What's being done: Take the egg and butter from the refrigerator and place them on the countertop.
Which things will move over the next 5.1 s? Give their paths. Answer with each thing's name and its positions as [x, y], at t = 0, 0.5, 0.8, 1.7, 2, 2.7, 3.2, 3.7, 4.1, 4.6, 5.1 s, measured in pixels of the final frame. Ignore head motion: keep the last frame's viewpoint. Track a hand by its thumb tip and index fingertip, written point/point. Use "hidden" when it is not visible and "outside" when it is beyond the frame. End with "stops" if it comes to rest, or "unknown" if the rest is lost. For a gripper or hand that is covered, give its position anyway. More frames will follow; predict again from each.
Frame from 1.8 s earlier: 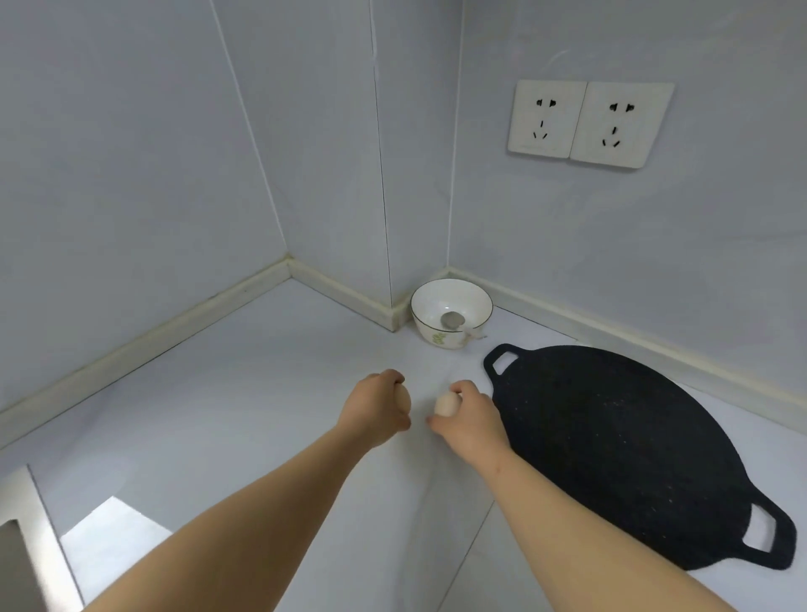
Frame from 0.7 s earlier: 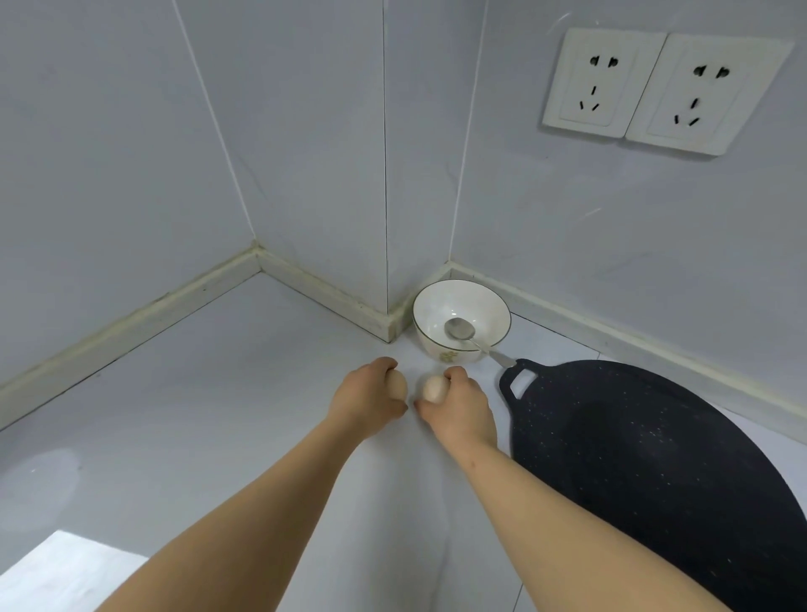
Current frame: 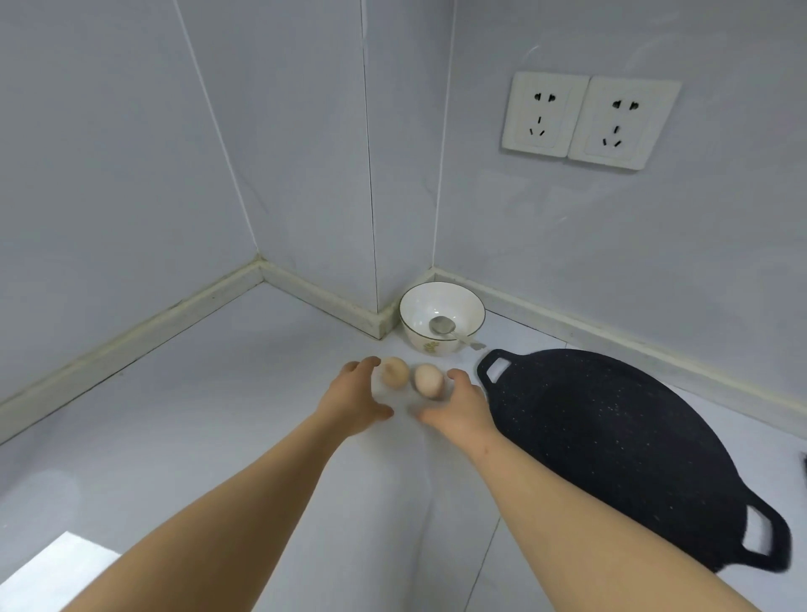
left hand: [391, 405]/[376, 352] [453, 474]/[440, 429] outside/[609, 557] unknown
right hand: [415, 407]/[439, 374] [484, 504]/[512, 452] outside/[675, 583] unknown

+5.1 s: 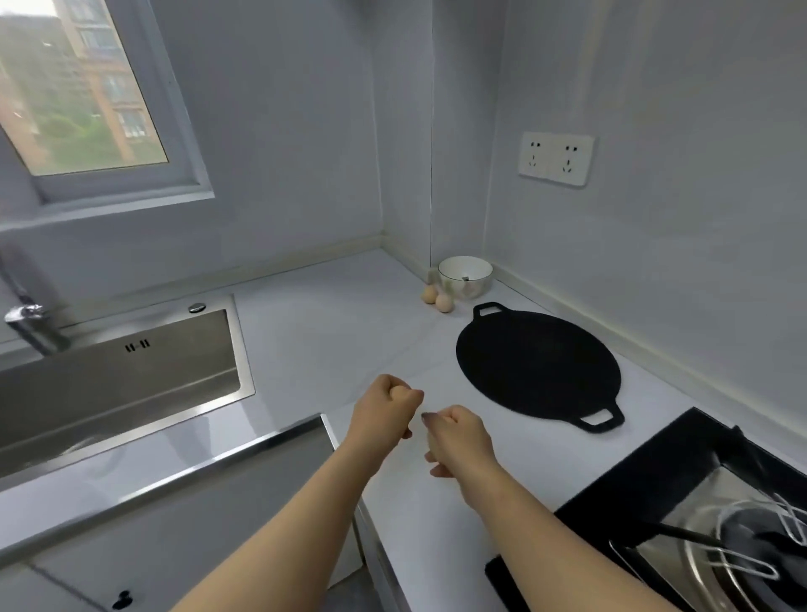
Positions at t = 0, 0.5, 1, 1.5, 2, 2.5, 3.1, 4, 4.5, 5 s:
brown egg: [400, 394] [381, 323] [397, 312] [416, 309] [425, 308] stops
brown egg: hidden [401, 352] [429, 319] [433, 315] [436, 315] [437, 318] [447, 320] stops
left hand: [413, 391]/[414, 393] [385, 322]/[387, 322] [392, 310]/[398, 302] [410, 307]/[414, 296] [420, 304]/[422, 293] [413, 309]/[421, 292] [408, 320]/[410, 301] [439, 370]/[448, 367] [464, 439]/[475, 435] [619, 586]/[631, 576]
right hand: [430, 410]/[426, 421] [400, 333]/[397, 339] [417, 321]/[419, 315] [419, 310]/[433, 306] [423, 307]/[439, 304] [423, 309]/[440, 306] [417, 323]/[439, 311] [451, 388]/[469, 387] [482, 472]/[502, 465] outside

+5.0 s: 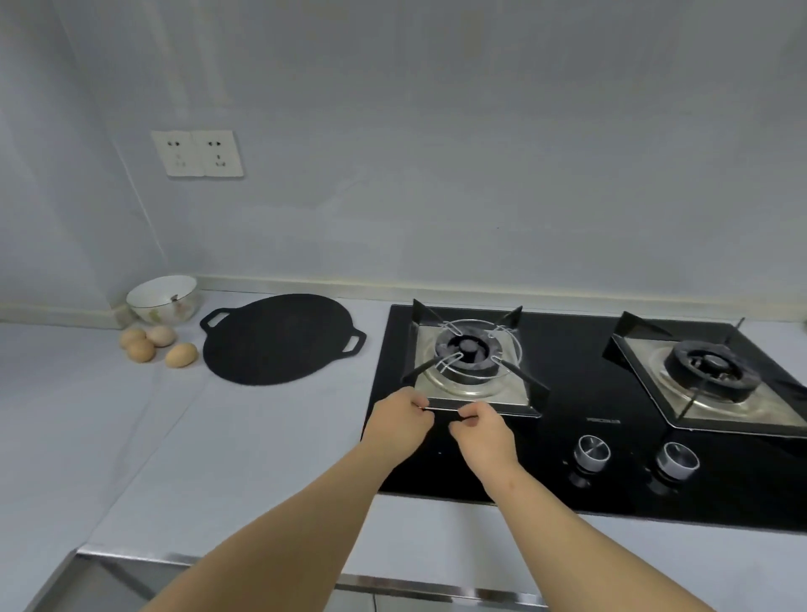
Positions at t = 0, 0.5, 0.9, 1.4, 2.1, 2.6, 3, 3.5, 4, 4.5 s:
blue and gold butter packet: hidden outside outside outside outside outside [571, 488] [248, 599] [143, 423] [123, 387]
blue and gold butter packet: hidden outside outside outside outside outside [645, 473] [342, 540] [216, 405] [176, 380]
left hand: [427, 408]/[427, 400] [648, 385]/[638, 377] outside outside outside outside [580, 482]/[565, 488] [256, 602]/[254, 604] [147, 420]/[139, 431] [127, 393]/[121, 392]
right hand: [452, 423]/[455, 410] [674, 403]/[666, 388] outside outside outside outside [637, 455]/[628, 449] [347, 526]/[344, 513] [224, 397]/[225, 395] [186, 378]/[186, 374]

